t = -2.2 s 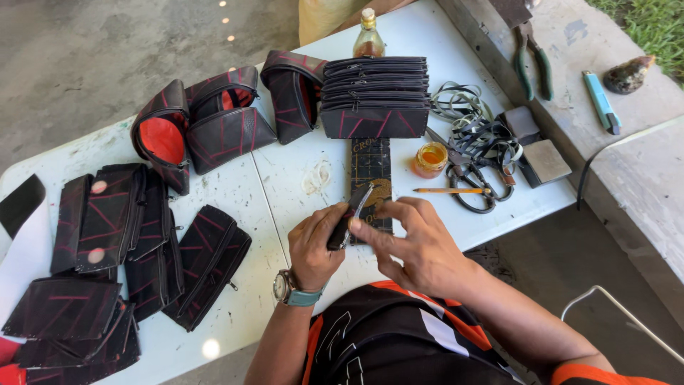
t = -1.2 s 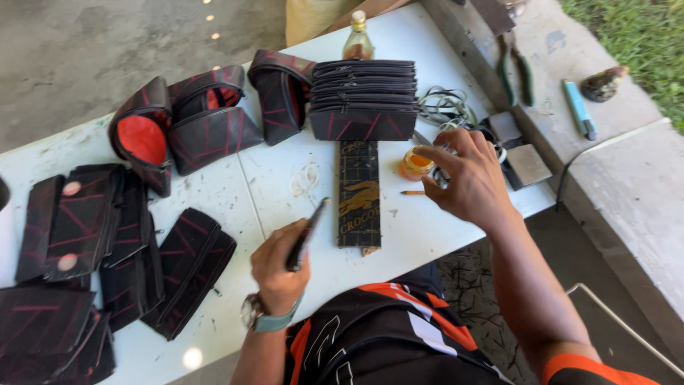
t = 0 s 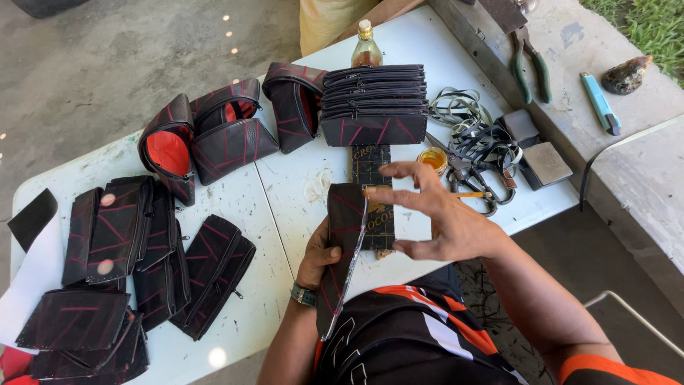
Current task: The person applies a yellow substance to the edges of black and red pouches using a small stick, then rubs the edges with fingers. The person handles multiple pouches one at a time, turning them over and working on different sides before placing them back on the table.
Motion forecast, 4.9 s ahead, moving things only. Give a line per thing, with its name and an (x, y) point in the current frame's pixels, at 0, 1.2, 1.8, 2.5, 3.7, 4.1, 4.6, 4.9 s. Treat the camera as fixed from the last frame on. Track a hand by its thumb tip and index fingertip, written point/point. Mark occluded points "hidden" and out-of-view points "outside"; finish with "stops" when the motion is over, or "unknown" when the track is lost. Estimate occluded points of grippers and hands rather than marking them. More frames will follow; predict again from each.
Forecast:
black zip pouch with red lines: (342, 251) (343, 243) (344, 246) (328, 234) (332, 211) (319, 212) (329, 201) (328, 200)
left hand: (342, 251)/(350, 204) (342, 242)/(351, 212) (342, 239)/(350, 210) (321, 241)/(334, 210) (331, 222)/(337, 192) (320, 222)/(328, 191) (328, 213)/(335, 186) (329, 210)/(334, 183)
right hand: (403, 249)/(375, 195) (390, 243)/(358, 213) (388, 256)/(354, 237) (444, 176)/(435, 161) (378, 273)/(336, 257) (426, 192)/(420, 172) (420, 195)/(412, 169) (387, 313)/(345, 278)

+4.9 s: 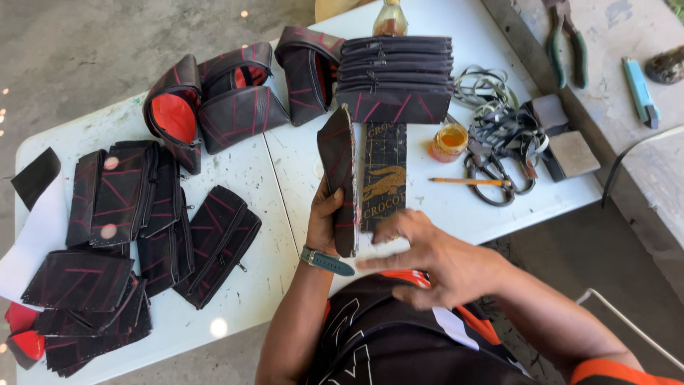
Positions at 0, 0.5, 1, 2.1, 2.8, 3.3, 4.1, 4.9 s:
black zip pouch with red lines: (341, 178) (345, 204) (347, 227) (341, 187) (344, 228) (294, 211) (336, 191) (316, 187)
left hand: (342, 189)/(349, 161) (346, 216)/(354, 176) (346, 237)/(359, 191) (341, 200)/(349, 164) (344, 236)/(355, 184) (293, 223)/(301, 194) (333, 200)/(342, 176) (310, 207)/(321, 182)
right hand: (398, 298)/(357, 261) (399, 234)/(367, 206) (402, 210)/(376, 165) (389, 274)/(357, 254) (395, 243)/(359, 221) (459, 170)/(450, 137) (376, 257)/(346, 221) (450, 170)/(456, 138)

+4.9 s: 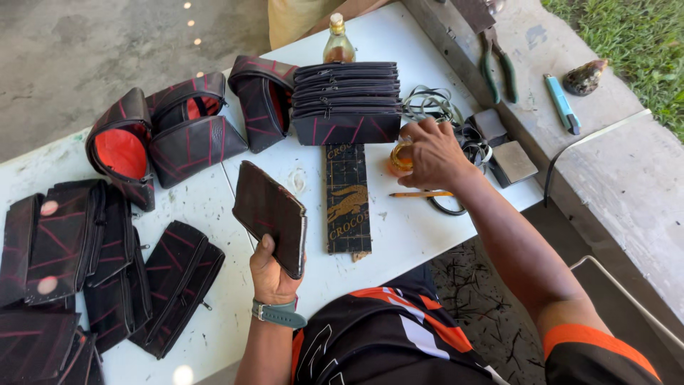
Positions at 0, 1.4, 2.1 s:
black zip pouch with red lines: (271, 217) (305, 214) (302, 211)
left hand: (267, 239)/(277, 211) (305, 221)/(307, 220) (299, 212)/(299, 212)
right hand: (402, 186)/(404, 155) (371, 269)/(339, 229) (413, 170)/(408, 153)

